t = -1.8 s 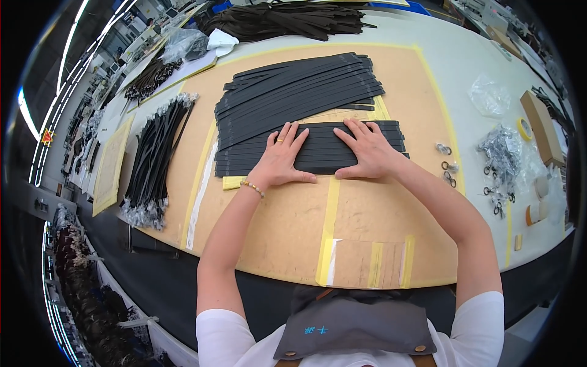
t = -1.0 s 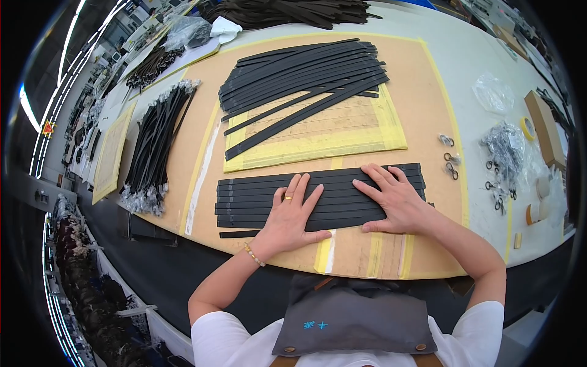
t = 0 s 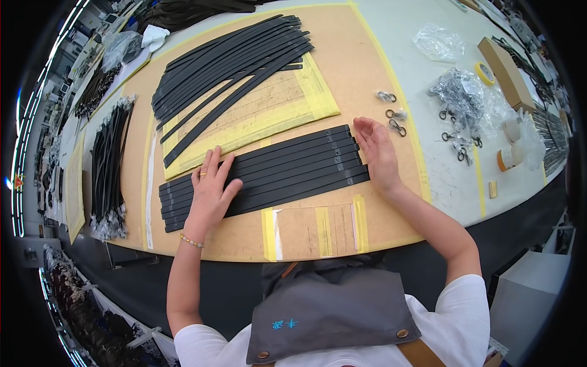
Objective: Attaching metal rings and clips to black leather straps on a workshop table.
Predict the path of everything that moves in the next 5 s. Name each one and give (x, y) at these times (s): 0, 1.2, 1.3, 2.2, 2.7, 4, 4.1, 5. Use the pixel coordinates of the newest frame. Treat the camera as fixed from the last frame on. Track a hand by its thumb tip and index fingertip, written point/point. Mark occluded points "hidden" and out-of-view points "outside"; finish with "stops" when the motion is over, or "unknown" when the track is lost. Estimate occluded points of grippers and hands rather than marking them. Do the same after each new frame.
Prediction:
batch of black leather straps: (266, 176) (244, 156) stops
black leather strap: (271, 201) (250, 190) (250, 190) (242, 186) (256, 187) (264, 182) (265, 182) (268, 187)
metal clip with ring: (397, 128) (379, 138) (379, 138) (363, 142) (359, 149) (356, 177) stops
left hand: (244, 186)/(232, 156) (258, 185)/(245, 147) (255, 179)/(243, 143) (312, 163)/(305, 157) (334, 163)/(330, 150) (342, 192)/(344, 180) (343, 192)/(344, 180) (336, 183)/(332, 184)
right hand: (378, 126)/(360, 119) (380, 132)/(383, 130) (379, 130)/(380, 129) (363, 137)/(361, 134) (363, 143)/(358, 140) (342, 187)/(340, 186) (342, 187)/(340, 187) (347, 188)/(345, 188)

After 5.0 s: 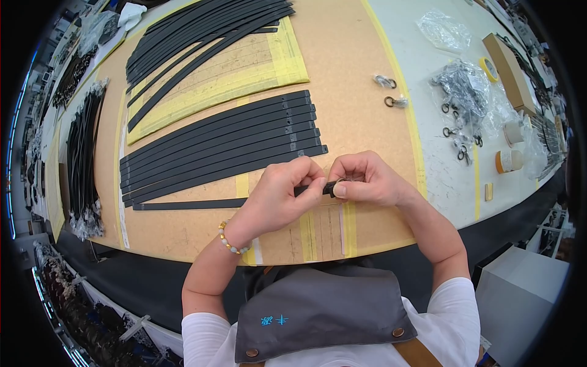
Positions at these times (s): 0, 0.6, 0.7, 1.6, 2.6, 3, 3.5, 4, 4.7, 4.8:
left hand: (321, 184)/(317, 186) (313, 172)/(312, 174) (313, 172)/(312, 174) (278, 141)/(278, 147) (296, 153)/(294, 159) (328, 192)/(325, 175) (326, 191)/(323, 179) stops

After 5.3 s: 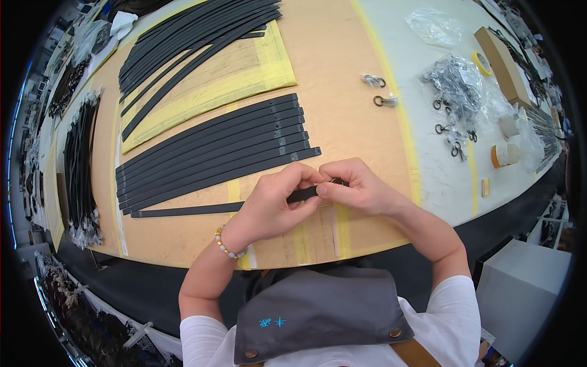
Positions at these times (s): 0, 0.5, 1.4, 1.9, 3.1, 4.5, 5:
black leather strap: (229, 207) (233, 213) (219, 213) stops
black leather strap: (220, 177) (220, 177) (207, 196) (206, 201) (202, 201) (209, 201) (217, 201)
metal clip with ring: (337, 182) (356, 189) (357, 215) stops
metal clip with ring: hidden hidden hidden hidden (322, 141) (322, 195) (331, 197)
handful of metal clips: hidden (449, 109) (427, 102) (387, 113) (390, 96) stops
left hand: (321, 198)/(318, 181) (324, 201)/(321, 183) (291, 167)/(285, 160) (293, 167)/(283, 161) (287, 156)/(282, 143) (308, 195)/(303, 185) (317, 199)/(312, 187)
right hand: (319, 189)/(332, 198) (340, 156)/(340, 154) (422, 96)/(434, 97) (399, 108)/(400, 100) (326, 146)/(323, 134) (330, 184)/(319, 176) (316, 197)/(315, 194)

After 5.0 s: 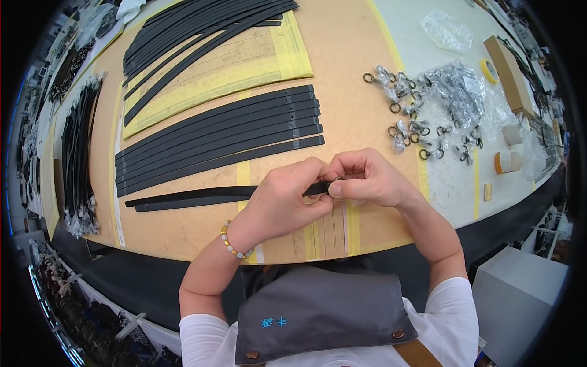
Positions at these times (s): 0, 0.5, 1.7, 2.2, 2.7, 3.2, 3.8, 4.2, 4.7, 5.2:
black leather strap: (231, 191) (233, 194) (238, 191) (235, 200) (228, 206) stops
black leather strap: (220, 161) (220, 161) (220, 161) (220, 161) (219, 161) (222, 176) (232, 185) (230, 185) (232, 191) (231, 194)
metal clip with ring: (396, 137) (396, 137) (396, 137) (396, 137) (389, 139) (346, 146) (335, 166) (343, 172) (351, 175) (353, 172)
left hand: (331, 193)/(327, 180) (321, 192)/(317, 179) (317, 194)/(330, 172) (313, 186)/(325, 171) (299, 153)/(295, 147) (306, 153)/(298, 143) (321, 176)/(320, 158) (326, 185)/(325, 174) (330, 184)/(328, 169) (322, 185)/(317, 173)
right hand: (331, 190)/(328, 187) (332, 185)/(335, 187) (329, 188)/(333, 188) (320, 188)/(323, 196) (391, 144)/(400, 139) (351, 145)/(343, 139) (346, 156)/(334, 148) (343, 178)/(332, 163) (331, 180)/(334, 176) (329, 176)/(333, 182)

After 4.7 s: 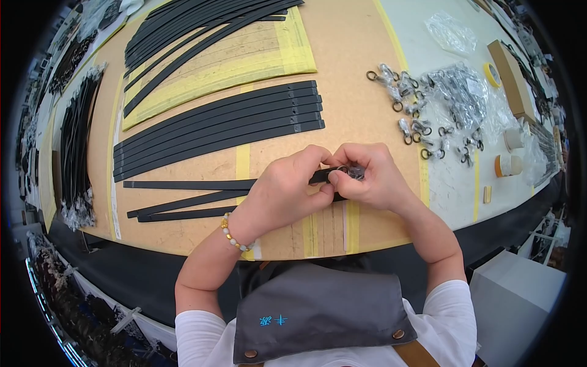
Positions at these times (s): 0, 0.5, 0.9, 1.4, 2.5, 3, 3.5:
black leather strap: (231, 184) (229, 189) (230, 188) (233, 187) (204, 190) stops
black leather strap: (218, 144) (218, 144) (218, 144) (218, 144) (218, 144) (215, 160) (222, 168)
metal clip with ring: hidden hidden hidden hidden hidden (372, 117) (345, 139)
left hand: (331, 181)/(330, 165) (323, 181)/(318, 168) (322, 182)/(318, 169) (325, 182)/(327, 164) (315, 160)/(317, 151) (297, 147)/(289, 138) (314, 150)/(315, 135)
right hand: (332, 176)/(335, 172) (331, 173)/(335, 179) (331, 175)/(337, 179) (330, 174)/(334, 179) (390, 104)/(396, 100) (366, 113)/(365, 111) (352, 129)/(336, 126)

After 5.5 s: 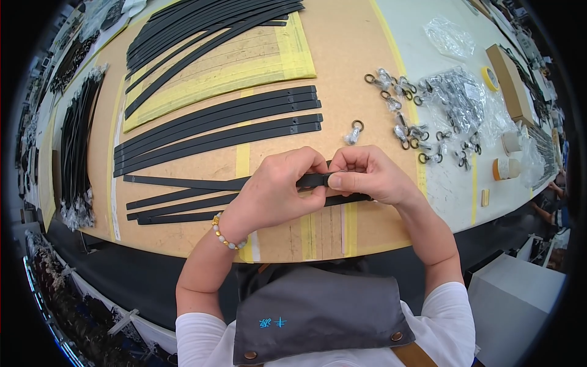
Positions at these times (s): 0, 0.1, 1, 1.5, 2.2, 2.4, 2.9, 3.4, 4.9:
black leather strap: (218, 144) (218, 144) (218, 144) (218, 144) (216, 151) (216, 150) (219, 159) (229, 169) (226, 181)
metal clip with ring: (354, 132) (354, 132) (354, 132) (354, 132) (361, 140) (364, 126) (348, 125) (341, 152) hidden
left hand: (323, 188)/(319, 171) (323, 188)/(319, 172) (320, 187)/(326, 165) (315, 175)/(321, 164) (294, 142)/(288, 133) (294, 139)/(286, 132) (294, 129)/(288, 126) (318, 160)/(319, 144) (319, 182)/(317, 169)
right hand: (331, 179)/(332, 181) (331, 179)/(332, 181) (326, 179)/(331, 183) (329, 175)/(332, 176) (365, 145)/(369, 134) (368, 132)/(371, 124) (353, 126)/(348, 118) (353, 140)/(342, 135) (330, 174)/(335, 178)

